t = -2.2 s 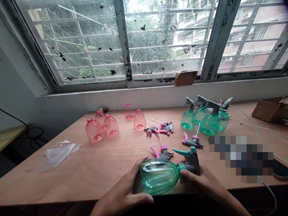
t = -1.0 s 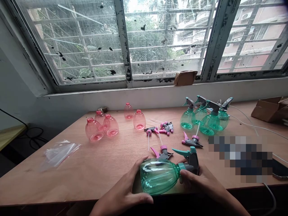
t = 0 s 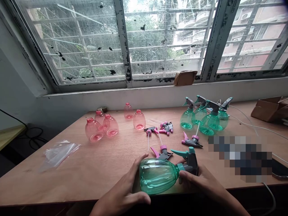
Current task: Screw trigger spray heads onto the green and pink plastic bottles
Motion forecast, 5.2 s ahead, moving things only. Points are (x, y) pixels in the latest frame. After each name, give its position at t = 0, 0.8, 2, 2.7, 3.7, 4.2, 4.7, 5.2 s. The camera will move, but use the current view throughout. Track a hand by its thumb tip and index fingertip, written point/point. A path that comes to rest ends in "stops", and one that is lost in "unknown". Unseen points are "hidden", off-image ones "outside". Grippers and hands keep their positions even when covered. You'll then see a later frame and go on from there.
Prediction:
left hand: (152, 201)/(146, 154) (148, 185)/(149, 157) (143, 177)/(145, 154) (152, 202)/(148, 154) (151, 202)/(148, 156) (150, 189)/(148, 156) (151, 205)/(147, 156) (150, 196)/(146, 155)

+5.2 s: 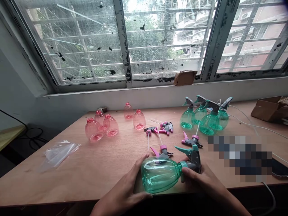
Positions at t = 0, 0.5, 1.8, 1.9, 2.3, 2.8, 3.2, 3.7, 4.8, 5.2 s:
left hand: (150, 196)/(146, 155) (147, 184)/(146, 154) (149, 198)/(147, 154) (149, 198)/(147, 154) (150, 189)/(148, 154) (151, 191)/(149, 155) stops

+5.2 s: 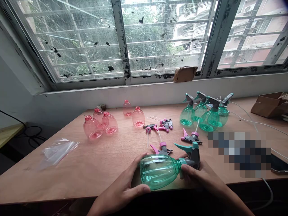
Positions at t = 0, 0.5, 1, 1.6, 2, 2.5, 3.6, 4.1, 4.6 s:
right hand: (179, 163)/(180, 169) (180, 163)/(179, 166) (179, 164)/(178, 163) (179, 163)/(179, 165) (179, 163)/(179, 166) (179, 163)/(178, 163) (180, 163)/(179, 165) stops

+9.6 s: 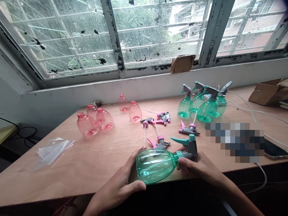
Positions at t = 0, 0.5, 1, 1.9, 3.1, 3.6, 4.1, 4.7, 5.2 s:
left hand: (147, 185)/(143, 148) (149, 189)/(143, 147) (143, 178)/(141, 147) (149, 190)/(143, 147) (150, 198)/(145, 149) (148, 189)/(142, 146) (145, 182)/(141, 147) (146, 188)/(143, 147) (148, 192)/(142, 146)

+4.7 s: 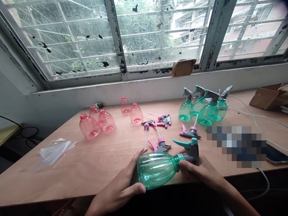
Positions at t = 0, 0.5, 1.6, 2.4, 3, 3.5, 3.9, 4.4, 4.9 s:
left hand: (148, 190)/(144, 149) (150, 195)/(143, 148) (150, 196)/(143, 149) (149, 193)/(145, 151) (149, 194)/(146, 151) (150, 193)/(146, 150) (150, 193)/(146, 151) (150, 196)/(145, 151) (151, 196)/(145, 149)

